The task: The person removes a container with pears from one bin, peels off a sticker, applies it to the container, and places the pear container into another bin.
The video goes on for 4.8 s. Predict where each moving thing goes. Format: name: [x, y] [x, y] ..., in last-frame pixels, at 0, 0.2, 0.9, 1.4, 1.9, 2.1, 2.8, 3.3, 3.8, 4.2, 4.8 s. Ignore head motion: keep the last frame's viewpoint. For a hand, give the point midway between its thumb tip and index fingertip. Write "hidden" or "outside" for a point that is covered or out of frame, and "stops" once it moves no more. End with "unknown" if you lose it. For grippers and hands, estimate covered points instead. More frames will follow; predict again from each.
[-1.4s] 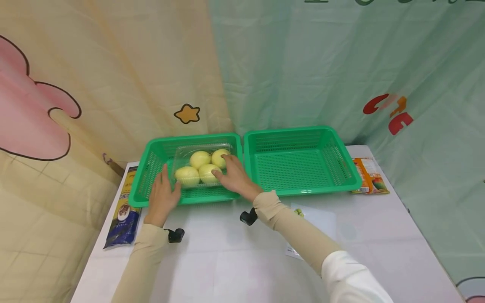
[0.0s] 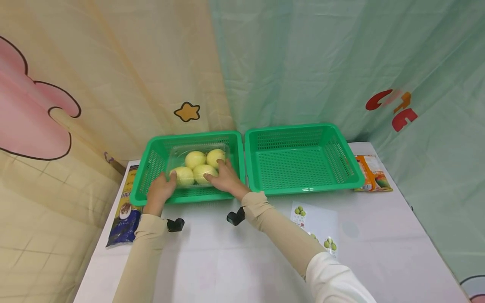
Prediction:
right hand: [210, 166] [212, 165] [215, 161] [218, 161] [221, 162] [221, 162] [222, 162] [221, 162] [219, 164] stops

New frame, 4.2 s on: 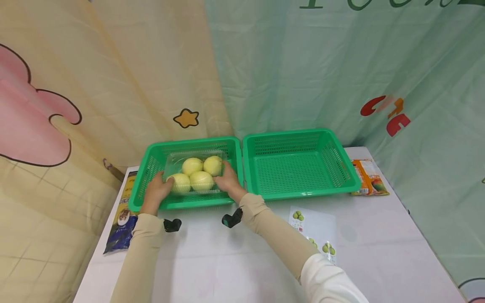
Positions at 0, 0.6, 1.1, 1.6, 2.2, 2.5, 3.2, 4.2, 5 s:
left hand: [163, 175] [160, 176] [160, 177] [160, 176] [159, 176] [159, 175] [158, 175] [155, 175] [152, 178]

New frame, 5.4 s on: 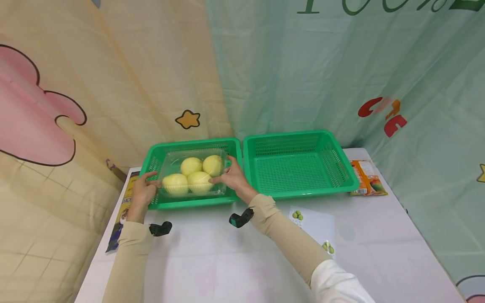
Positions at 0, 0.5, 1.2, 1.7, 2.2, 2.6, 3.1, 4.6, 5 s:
right hand: [216, 168] [220, 161] [225, 165] [224, 165] [225, 164] [227, 163] [227, 163] [231, 161] [231, 161]

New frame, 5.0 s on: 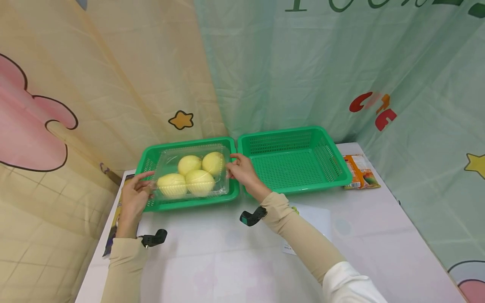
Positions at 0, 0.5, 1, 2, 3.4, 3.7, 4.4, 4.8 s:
clear plastic container of pears: [191, 172] [192, 173] [193, 174] [194, 176] [203, 185] [206, 187] [215, 194] [221, 203]
left hand: [149, 179] [150, 181] [150, 183] [150, 183] [158, 192] [161, 193] [167, 201] [173, 209]
right hand: [226, 160] [228, 160] [229, 161] [230, 162] [240, 163] [244, 164] [252, 168] [259, 176]

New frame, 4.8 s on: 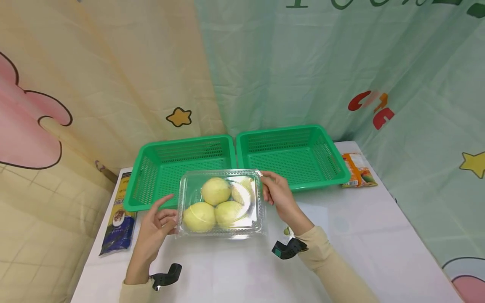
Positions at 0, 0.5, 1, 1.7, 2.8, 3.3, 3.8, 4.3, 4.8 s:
clear plastic container of pears: [221, 202] [223, 215] [225, 225] [230, 232] [235, 237] stops
left hand: [172, 208] [175, 219] [176, 227] [183, 235] [190, 241] [191, 243] [192, 243] [192, 241] [194, 236]
right hand: [258, 175] [260, 182] [263, 191] [266, 198] [270, 207] stops

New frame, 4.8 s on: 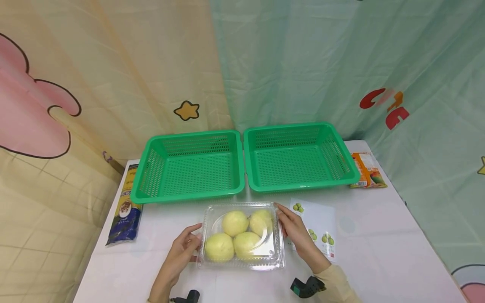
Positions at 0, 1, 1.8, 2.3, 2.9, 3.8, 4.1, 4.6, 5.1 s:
clear plastic container of pears: [241, 235] [244, 223] stops
right hand: [275, 208] [275, 198] [275, 198] [275, 198] [275, 198] [275, 202] [275, 202] [281, 201] [296, 194]

